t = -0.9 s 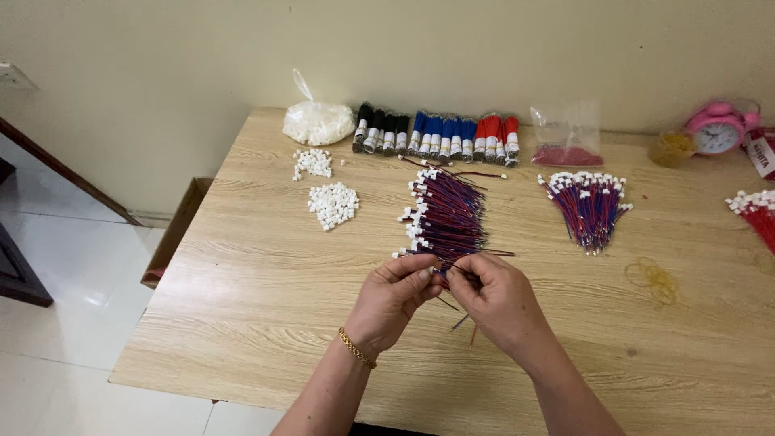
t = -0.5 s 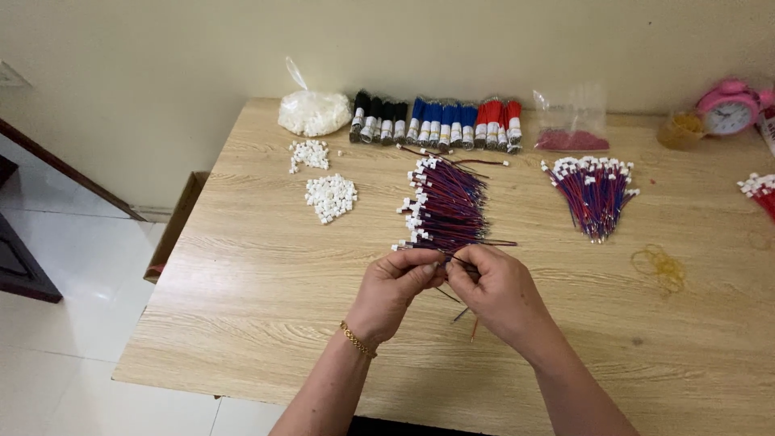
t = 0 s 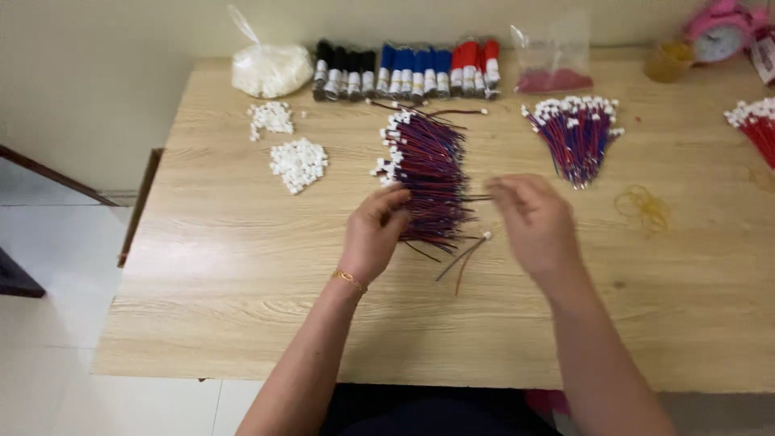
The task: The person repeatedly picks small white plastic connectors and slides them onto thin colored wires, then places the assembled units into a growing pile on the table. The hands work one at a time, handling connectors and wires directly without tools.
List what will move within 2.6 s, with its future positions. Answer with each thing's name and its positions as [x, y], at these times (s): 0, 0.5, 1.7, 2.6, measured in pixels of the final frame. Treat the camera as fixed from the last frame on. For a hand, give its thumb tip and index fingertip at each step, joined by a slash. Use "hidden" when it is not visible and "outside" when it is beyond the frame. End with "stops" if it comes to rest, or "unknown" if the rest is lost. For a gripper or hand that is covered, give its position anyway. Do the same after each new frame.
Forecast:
white connector with red and blue wires: [469, 256] [500, 224] [447, 224] [429, 230]
left hand: [408, 217]/[410, 193] [488, 258]/[486, 238] [429, 224]/[434, 211] [420, 227]/[419, 210]
right hand: [491, 187]/[484, 190] [512, 223]/[511, 224] [459, 226]/[457, 221] [448, 229]/[449, 233]

